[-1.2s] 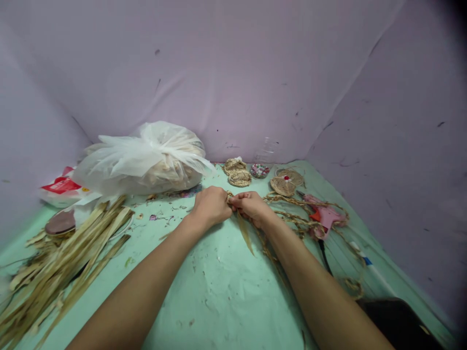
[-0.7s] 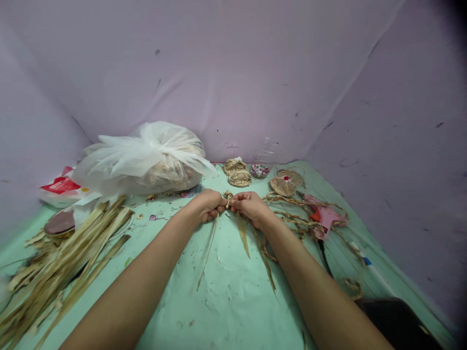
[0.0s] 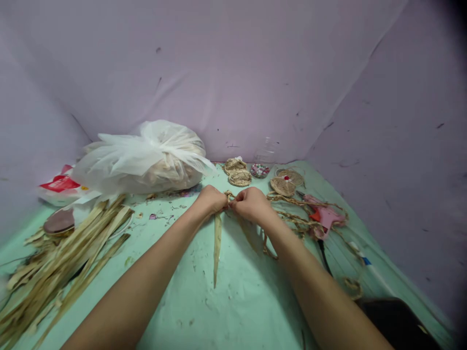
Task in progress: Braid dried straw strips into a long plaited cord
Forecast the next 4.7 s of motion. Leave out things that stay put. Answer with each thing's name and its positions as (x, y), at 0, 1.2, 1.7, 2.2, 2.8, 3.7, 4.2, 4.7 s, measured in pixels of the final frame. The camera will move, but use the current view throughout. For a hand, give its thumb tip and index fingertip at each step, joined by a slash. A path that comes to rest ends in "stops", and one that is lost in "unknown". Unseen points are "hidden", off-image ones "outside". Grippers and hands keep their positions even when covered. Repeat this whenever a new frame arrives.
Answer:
left hand: (226, 206)/(225, 206) (221, 206)/(222, 209) (242, 218)/(243, 213) unknown
right hand: (233, 206)/(235, 211) (227, 206)/(228, 207) (232, 204)/(234, 204) (228, 203)/(232, 206) (228, 206)/(231, 210) (247, 186)/(242, 188) (228, 208)/(229, 208) (231, 209)/(232, 207)

